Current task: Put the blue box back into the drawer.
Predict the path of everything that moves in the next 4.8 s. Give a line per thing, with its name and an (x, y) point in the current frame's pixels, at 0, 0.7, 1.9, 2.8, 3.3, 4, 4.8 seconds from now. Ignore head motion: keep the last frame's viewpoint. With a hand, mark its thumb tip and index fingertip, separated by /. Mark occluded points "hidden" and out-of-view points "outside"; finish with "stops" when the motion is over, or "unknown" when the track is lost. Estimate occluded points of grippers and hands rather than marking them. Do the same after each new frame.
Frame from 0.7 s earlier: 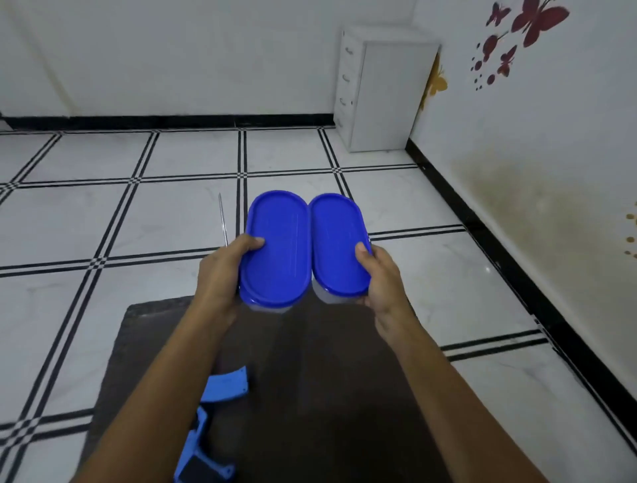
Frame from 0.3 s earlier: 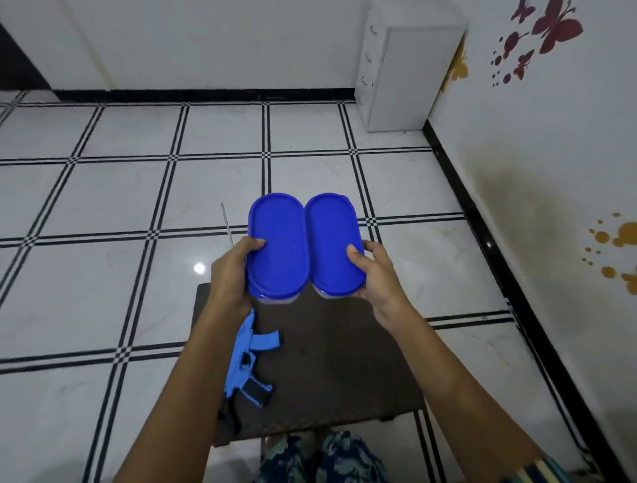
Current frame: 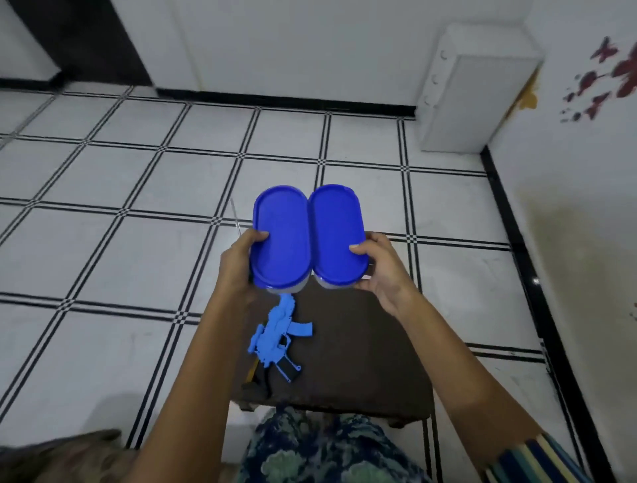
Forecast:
oval box with blue lid: (282, 238) (123, 214) (93, 75) outside outside outside (433, 22)
oval box with blue lid: (337, 236) (187, 203) (135, 75) outside outside outside (437, 26)
thin green-handled screwdriver: (238, 225) (69, 208) (63, 60) outside outside outside (434, 11)
left hand: (273, 236)/(275, 235) (101, 207)/(122, 213) (75, 61)/(97, 78) outside outside outside (433, 17)/(433, 22)
right hand: (349, 249)/(353, 239) (204, 217)/(198, 213) (137, 86)/(141, 85) outside outside outside (438, 21)/(440, 27)

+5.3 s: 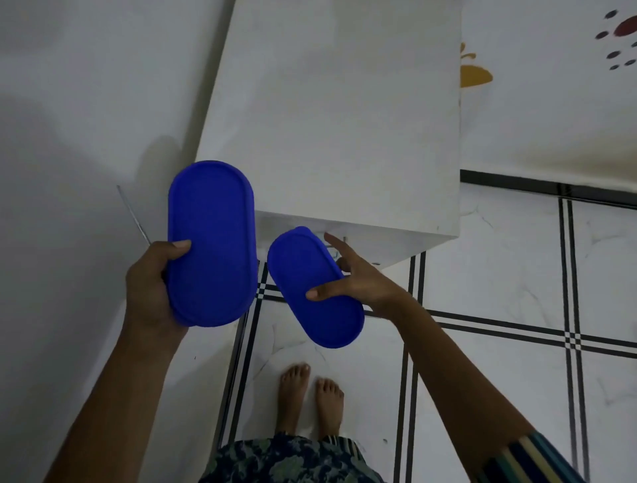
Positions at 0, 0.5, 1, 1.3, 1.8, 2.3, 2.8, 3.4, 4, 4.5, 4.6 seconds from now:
oval box with blue lid: (212, 243) (237, 244) (216, 279) (191, 284) (227, 283) (254, 292) (291, 279) (305, 279) (289, 269) stops
oval box with blue lid: (315, 287) (314, 299) (301, 351) (304, 378) (329, 299) (340, 309) (352, 284) (359, 283) (339, 271) stops
thin green-handled screwdriver: (142, 230) (176, 233) (174, 261) (149, 263) (183, 252) (225, 270) (255, 284) (265, 257) (254, 272) (249, 263) (249, 263)
white top drawer with metal handle: (328, 231) (321, 235) (313, 265) (311, 278) (309, 313) (309, 313) (309, 313) (309, 313) (309, 313) (307, 306) (307, 292)
left hand: (188, 246)/(199, 229) (222, 245)/(228, 236) (220, 271)/(225, 263) (197, 271)/(209, 257) (227, 261)/(231, 254) (247, 270)/(250, 269) (277, 265)/(280, 261) (286, 272)/(288, 269) (256, 283)/(250, 302) (285, 297)/(267, 260) (288, 282)/(268, 244)
right hand: (308, 296)/(322, 238) (310, 308)/(314, 251) (307, 354)/(304, 296) (324, 361)/(308, 319) (345, 273)/(332, 273) (354, 289)/(342, 288) (368, 261)/(360, 263) (376, 270)/(374, 268) (309, 286)/(343, 256) (314, 294)/(361, 255) (315, 276)/(364, 238)

